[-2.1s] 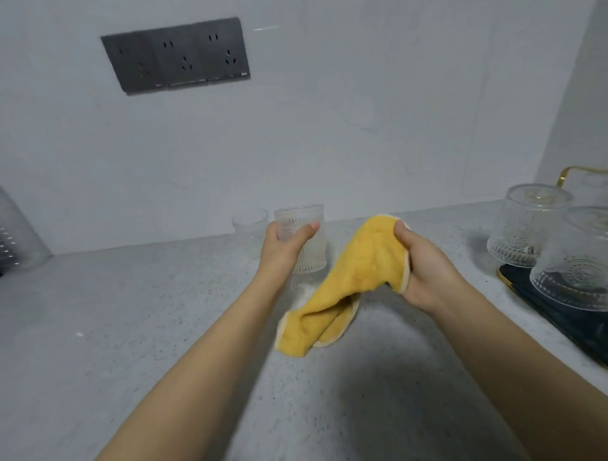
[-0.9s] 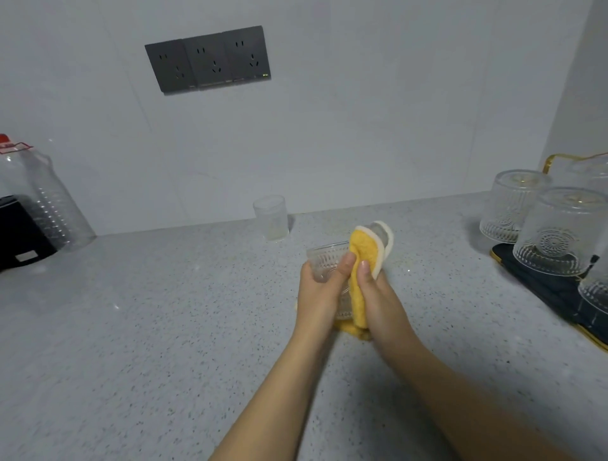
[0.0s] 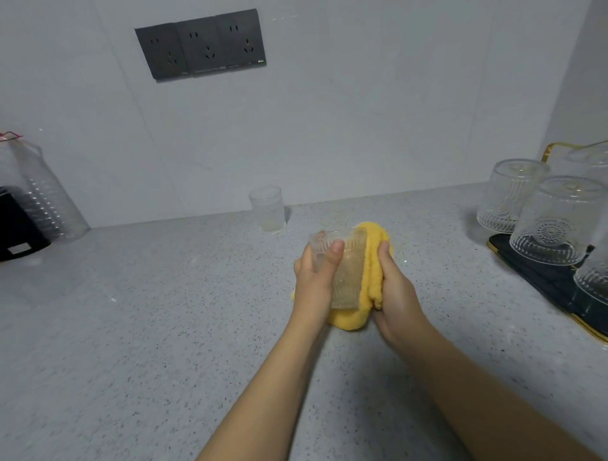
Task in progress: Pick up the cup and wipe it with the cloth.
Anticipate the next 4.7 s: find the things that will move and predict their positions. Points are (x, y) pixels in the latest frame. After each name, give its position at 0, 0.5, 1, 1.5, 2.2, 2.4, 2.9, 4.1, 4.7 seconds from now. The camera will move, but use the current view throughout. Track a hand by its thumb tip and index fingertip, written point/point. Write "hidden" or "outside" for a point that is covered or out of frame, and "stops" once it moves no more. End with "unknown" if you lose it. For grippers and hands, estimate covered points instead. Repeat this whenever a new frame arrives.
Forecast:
clear ribbed glass cup: (339, 269) (342, 270) (347, 271) (350, 272) (348, 275) (350, 270) (358, 269) (352, 275) (343, 261)
yellow cloth with white trim: (371, 276) (372, 275) (379, 273) (382, 274) (375, 281) (383, 278) (389, 271) (388, 291) (389, 275)
left hand: (346, 233)/(337, 235) (356, 240)/(343, 244) (354, 238)/(349, 241) (349, 241)/(352, 247) (380, 254)/(349, 250) (358, 243)/(347, 246) (363, 244)/(365, 252) (333, 246)/(339, 260) (319, 239)/(325, 248)
right hand: (376, 240)/(346, 251) (379, 240)/(348, 248) (382, 240)/(351, 249) (386, 235)/(357, 249) (380, 234)/(348, 244) (381, 238)/(348, 245) (391, 229)/(363, 240) (367, 276)/(355, 282) (376, 258)/(376, 254)

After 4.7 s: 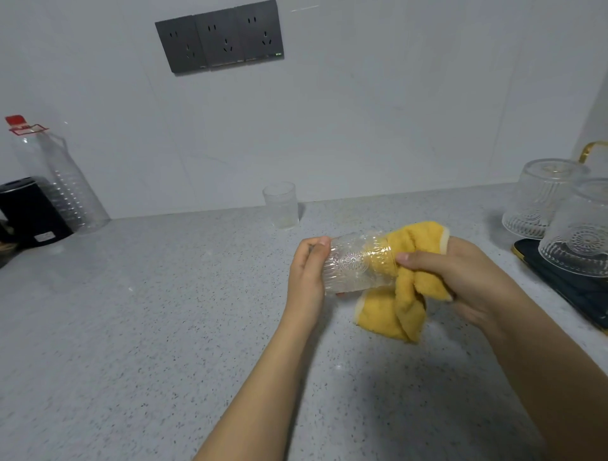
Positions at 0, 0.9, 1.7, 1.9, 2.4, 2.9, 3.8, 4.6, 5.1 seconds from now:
clear ribbed glass cup: (356, 263) (383, 284) (383, 288) (376, 291) (383, 288) (390, 289) (382, 289) (391, 284) (394, 282)
yellow cloth with white trim: (405, 280) (406, 304) (406, 310) (382, 296) (391, 291) (415, 302) (392, 290) (415, 300) (420, 299)
left hand: (332, 239)/(338, 248) (357, 243)/(370, 247) (355, 249)/(366, 253) (352, 249)/(372, 275) (358, 251)/(366, 260) (361, 254)/(373, 251) (365, 249)/(380, 275) (372, 256)/(376, 250) (380, 257)/(382, 242)
right hand: (392, 262)/(391, 257) (383, 306)/(356, 280) (388, 292)/(358, 277) (346, 322)/(341, 291) (360, 307)/(354, 287) (407, 250)/(369, 277) (363, 310)/(364, 306) (388, 281)/(373, 272) (396, 275)/(380, 274)

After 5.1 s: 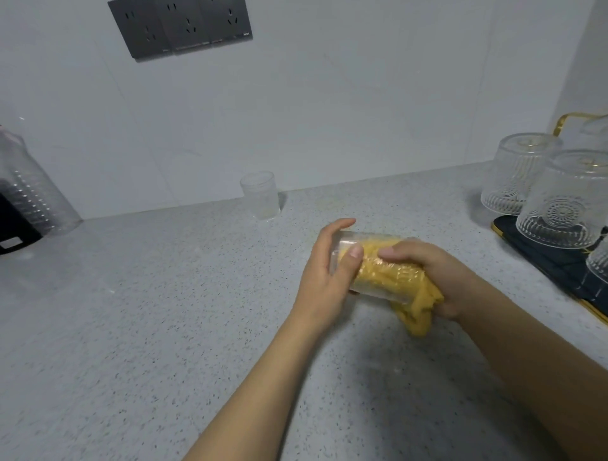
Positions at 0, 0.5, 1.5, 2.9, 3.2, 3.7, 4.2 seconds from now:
clear ribbed glass cup: (373, 267) (370, 273) (324, 246) (338, 253) (349, 259) (339, 252) (358, 272)
yellow cloth with white trim: (399, 282) (379, 272) (377, 262) (387, 248) (399, 245) (392, 244) (390, 251)
left hand: (358, 242)/(360, 227) (358, 241)/(363, 265) (308, 220)/(333, 223) (356, 237)/(348, 238) (360, 244)/(349, 235) (354, 235)/(343, 238) (381, 267)/(358, 245)
right hand: (374, 260)/(359, 259) (358, 298)/(361, 287) (379, 223)/(353, 243) (387, 226)/(359, 230) (411, 217)/(374, 228) (392, 222)/(364, 224) (398, 210)/(366, 226)

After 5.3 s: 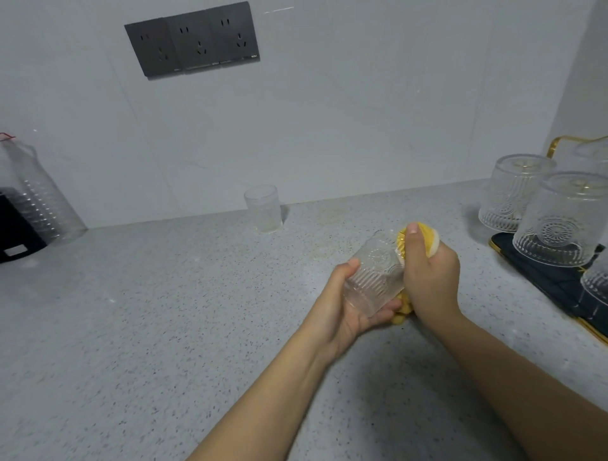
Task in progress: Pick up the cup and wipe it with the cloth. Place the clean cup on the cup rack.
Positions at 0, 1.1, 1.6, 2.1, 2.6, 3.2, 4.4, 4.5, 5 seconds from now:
clear ribbed glass cup: (377, 272) (376, 275) (377, 275) (381, 276) (379, 276) (391, 284) outside outside outside
yellow cloth with white trim: (411, 253) (405, 252) (406, 250) (411, 250) (411, 249) (418, 250) outside outside outside
left hand: (365, 259)/(381, 269) (360, 258)/(391, 285) (365, 260)/(393, 287) (383, 267)/(384, 280) (394, 282)/(372, 273) (395, 284)/(392, 282) outside outside outside
right hand: (411, 223)/(415, 261) (409, 225)/(415, 264) (412, 226)/(418, 264) (418, 221)/(422, 261) (419, 221)/(422, 261) (426, 218)/(430, 258) outside outside outside

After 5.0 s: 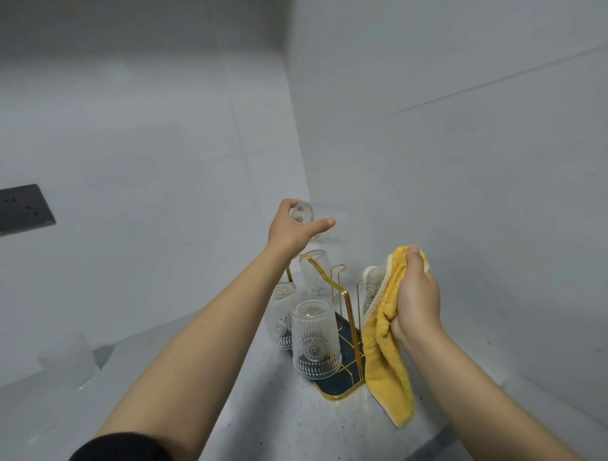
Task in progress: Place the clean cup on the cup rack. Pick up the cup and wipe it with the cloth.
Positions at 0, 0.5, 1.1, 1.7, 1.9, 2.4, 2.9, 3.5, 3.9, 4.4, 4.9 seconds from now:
clear ribbed glass cup: (319, 223) (334, 259) (337, 285) (340, 286) (337, 282) (337, 282) (337, 282) hidden hidden hidden hidden
clear ribbed glass cup: (69, 361) (69, 361) (69, 361) (69, 361) (69, 361) (69, 361) (69, 361) (69, 361) (70, 361) (73, 386) (100, 425)
yellow cloth with white trim: (383, 331) (379, 336) (380, 337) (378, 340) (372, 342) (280, 378) (143, 423) (133, 410) (143, 408) (107, 403) (134, 412)
left hand: (334, 218)/(304, 204) (349, 257)/(334, 231) (354, 282)/(332, 258) (357, 274)/(332, 258) (351, 256)/(332, 247) (254, 267)/(254, 279) (107, 340)/(120, 354) (83, 348)/(36, 349) (89, 346)/(45, 353) (70, 359)/(87, 364) (90, 396)/(117, 388)
right hand: (412, 245)/(391, 261) (401, 255)/(380, 265) (406, 260)/(390, 268) (402, 265)/(384, 273) (395, 263)/(377, 272) (296, 274)/(282, 284) (162, 320)/(142, 339) (132, 328)/(133, 345) (141, 334)/(141, 347) (104, 359)/(97, 370) (128, 377)/(110, 403)

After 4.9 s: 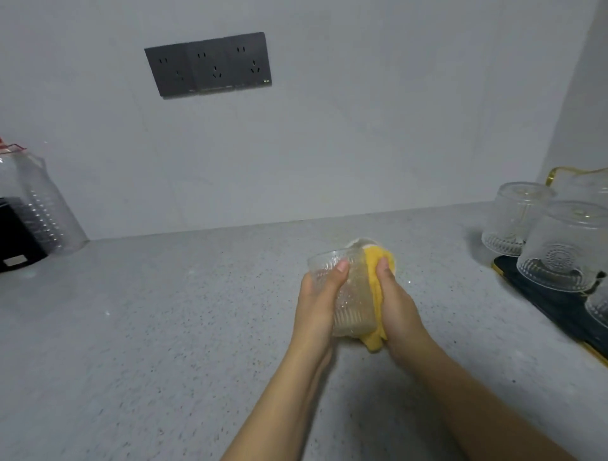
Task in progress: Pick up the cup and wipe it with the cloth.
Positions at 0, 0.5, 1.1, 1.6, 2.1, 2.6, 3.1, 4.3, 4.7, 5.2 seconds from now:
clear ribbed glass cup: (343, 292) (343, 294) (342, 299) (337, 294) (332, 293) (337, 292) (341, 290) (357, 320) (343, 332) (355, 323)
yellow cloth with white trim: (376, 293) (375, 290) (376, 296) (370, 293) (364, 291) (369, 293) (373, 293) (392, 273) (377, 316) (385, 315)
left hand: (352, 263)/(348, 263) (363, 274)/(348, 267) (362, 279)/(347, 269) (368, 281)/(341, 268) (365, 274)/(338, 267) (351, 267)/(337, 262) (346, 268)/(335, 256) (379, 320)/(371, 298) (366, 339)/(364, 316) (355, 293)/(354, 277)
right hand: (375, 257)/(347, 275) (377, 266)/(349, 269) (379, 262)/(348, 275) (374, 270)/(351, 268) (371, 270)/(347, 270) (377, 269)/(352, 271) (385, 261)/(356, 269) (423, 235)/(388, 254) (364, 292)/(344, 312) (366, 287)/(358, 299)

